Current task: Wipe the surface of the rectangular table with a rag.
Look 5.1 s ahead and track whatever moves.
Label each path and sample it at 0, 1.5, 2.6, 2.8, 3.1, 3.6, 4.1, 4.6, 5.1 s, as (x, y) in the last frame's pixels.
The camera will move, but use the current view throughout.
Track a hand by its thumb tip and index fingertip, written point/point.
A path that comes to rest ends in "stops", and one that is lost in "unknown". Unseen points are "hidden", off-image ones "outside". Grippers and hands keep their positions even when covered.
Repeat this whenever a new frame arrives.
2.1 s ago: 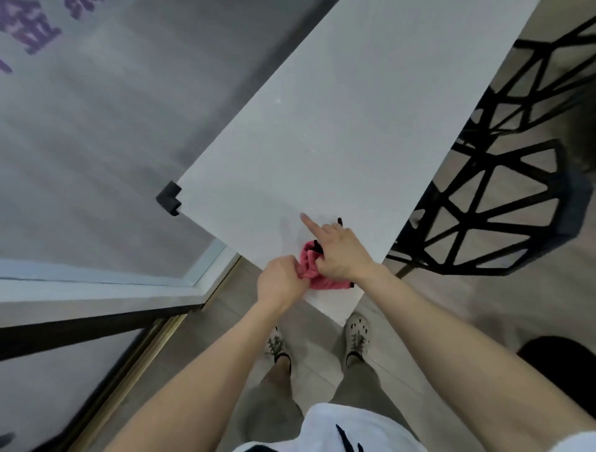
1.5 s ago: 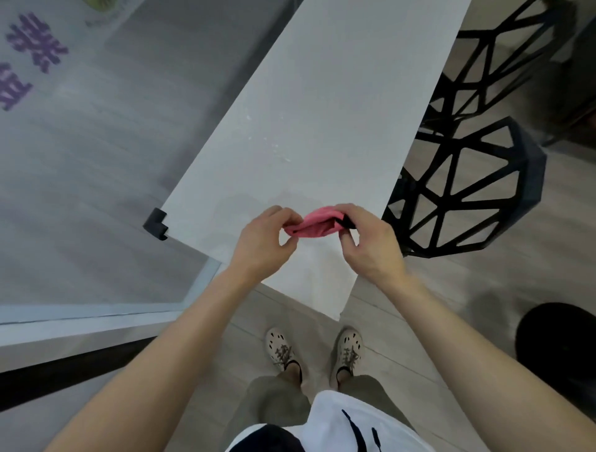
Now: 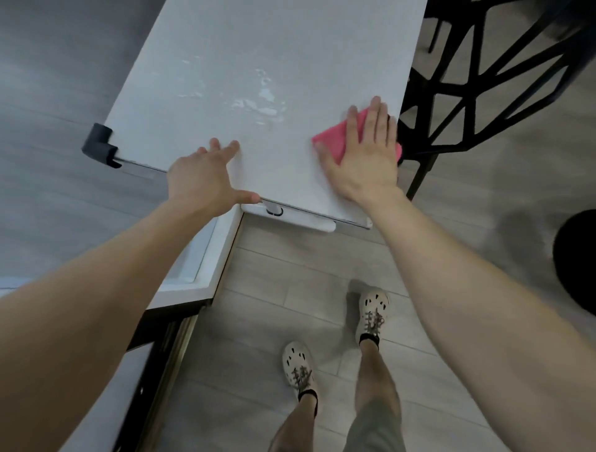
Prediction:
pink rag with black trim: (355, 141) (318, 24) (267, 150) (173, 133) (245, 136) (224, 130) (197, 139) (141, 138) (191, 106)
left hand: (264, 195)/(238, 134) (298, 187)/(198, 166) (296, 182)/(200, 186) (294, 184)/(200, 185) (256, 194)/(207, 185) (247, 200)/(184, 189) (245, 198)/(179, 184) (244, 201)/(182, 183) (245, 192)/(149, 143)
right hand: (320, 142)/(354, 109) (295, 39)/(303, 4) (278, 181)/(235, 162) (166, 159)/(134, 126) (252, 163)/(215, 141) (232, 155)/(197, 129) (207, 158)/(171, 139) (142, 154)/(108, 136) (198, 124)/(164, 109)

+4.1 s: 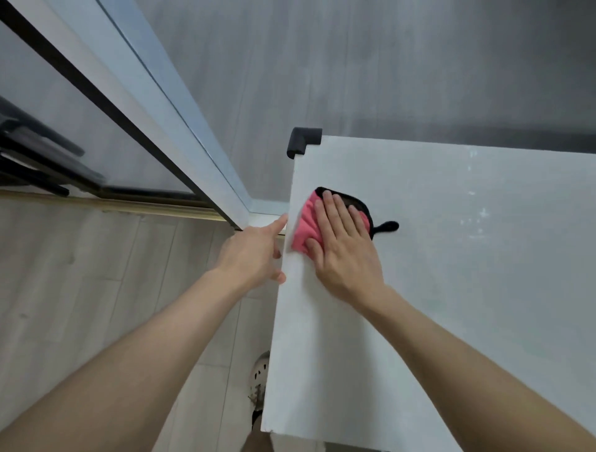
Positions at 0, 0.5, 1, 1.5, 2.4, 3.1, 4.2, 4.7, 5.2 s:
pink rag with black trim: (329, 222) (320, 171) (362, 207) (430, 165) (438, 171) (431, 183) (335, 181) (330, 196) (326, 295)
left hand: (285, 278)/(287, 212) (282, 277)/(289, 215) (287, 279)/(307, 186) (291, 284)/(342, 190) (291, 286)/(341, 190) (289, 284)/(339, 194) (291, 176)/(316, 157) (294, 162)/(313, 156) (286, 176)/(317, 187)
right hand: (312, 237)/(323, 198) (303, 177)/(314, 144) (344, 219)/(352, 183) (404, 165)/(422, 141) (412, 178)/(428, 152) (405, 173)/(431, 152) (321, 163)/(357, 156) (325, 169)/(359, 176) (330, 271)/(365, 295)

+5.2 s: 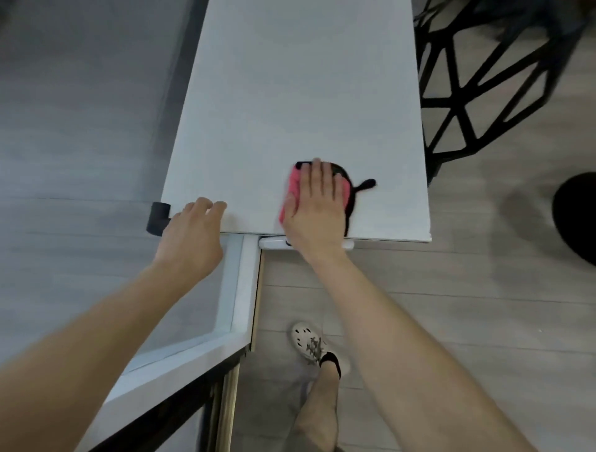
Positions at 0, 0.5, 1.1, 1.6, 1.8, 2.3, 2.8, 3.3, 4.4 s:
pink rag with black trim: (317, 197) (400, 145) (362, 150) (366, 159) (378, 121) (378, 105) (365, 87) (324, 57) (252, 131)
left hand: (200, 238)/(215, 209) (282, 165)/(271, 155) (281, 166)/(270, 156) (281, 163)/(267, 155) (296, 156)/(274, 154) (315, 157)/(291, 160) (316, 157)/(291, 162) (315, 162)/(293, 159) (236, 154)/(215, 153)
right hand: (296, 191)/(314, 164) (376, 141)/(396, 116) (339, 153)/(349, 123) (349, 174)/(341, 143) (370, 138)/(348, 111) (377, 119)/(347, 97) (365, 105)/(338, 83) (313, 68)/(302, 46) (262, 140)/(227, 134)

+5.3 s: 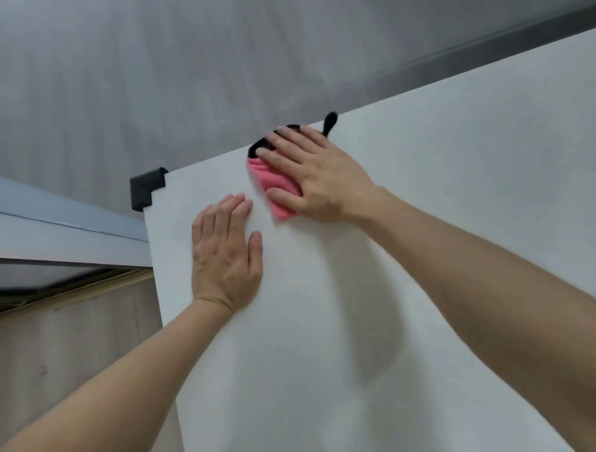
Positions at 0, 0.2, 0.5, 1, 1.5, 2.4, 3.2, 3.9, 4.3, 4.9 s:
pink rag with black trim: (286, 170) (413, 120) (324, 164) (365, 256) (582, 357) outside (518, 359) (497, 344) (499, 334) (506, 320)
left hand: (254, 229)/(245, 200) (254, 229)/(245, 200) (254, 227)/(245, 199) (259, 231)/(265, 210) (410, 371)/(398, 334) (406, 368)/(394, 332) (400, 367)/(392, 330) (396, 364)/(391, 327) (389, 342)/(389, 318) (443, 223)/(431, 197)
right hand: (272, 185)/(267, 144) (381, 120)/(414, 82) (304, 181)/(304, 133) (346, 278)/(341, 221) (546, 360)/(576, 298) (586, 389)/outside (490, 374)/(502, 313) (478, 369)/(472, 302) (466, 359)/(455, 301) (486, 341)/(473, 285)

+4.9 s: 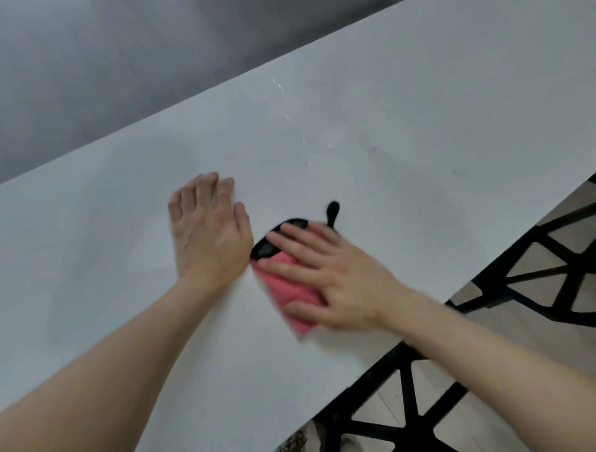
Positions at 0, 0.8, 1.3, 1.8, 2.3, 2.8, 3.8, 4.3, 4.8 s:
pink rag with black trim: (298, 273) (324, 134) (269, 150) (235, 134) (221, 126) (238, 124) (292, 174) (281, 251) (292, 350)
left hand: (234, 205)/(224, 186) (233, 207)/(222, 186) (232, 207)/(220, 188) (230, 209)/(221, 191) (230, 211)/(220, 192) (230, 209)/(220, 192) (202, 238)/(205, 236) (123, 302)/(126, 304) (236, 287)/(228, 296)
right hand: (287, 298)/(265, 252) (299, 146)/(301, 109) (253, 170)/(236, 139) (224, 156)/(204, 130) (208, 148)/(189, 122) (228, 140)/(210, 112) (273, 196)/(260, 153) (259, 277)/(252, 225) (282, 386)/(260, 329)

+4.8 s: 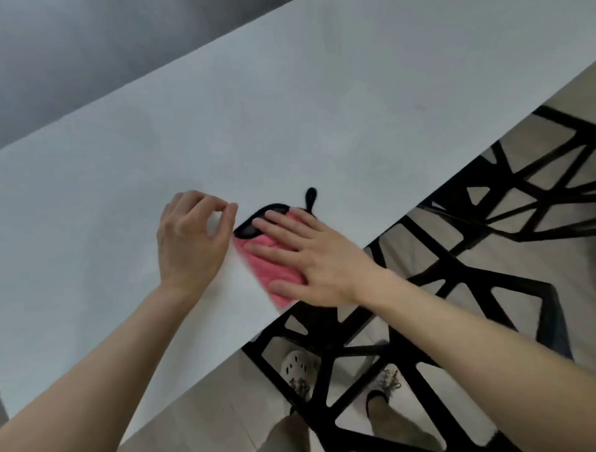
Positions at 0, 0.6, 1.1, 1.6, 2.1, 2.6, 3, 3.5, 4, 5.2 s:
pink rag with black trim: (277, 253) (407, 178) (447, 148) (462, 119) (454, 124) (456, 113) (452, 120) (455, 118) (453, 106) (415, 9)
left hand: (227, 203)/(221, 214) (363, 178)/(356, 173) (430, 200)/(384, 140) (422, 206)/(374, 141) (420, 207)/(373, 138) (432, 188)/(388, 155) (459, 139)/(400, 67) (448, 132)/(384, 62) (450, 127)/(380, 56) (380, 110)/(332, 45)
right hand: (269, 280)/(249, 238) (393, 197)/(379, 159) (441, 168)/(415, 136) (456, 131)/(436, 124) (449, 135)/(424, 111) (443, 123)/(422, 95) (443, 136)/(418, 106) (455, 134)/(420, 113) (458, 121)/(422, 105) (394, 12)/outside

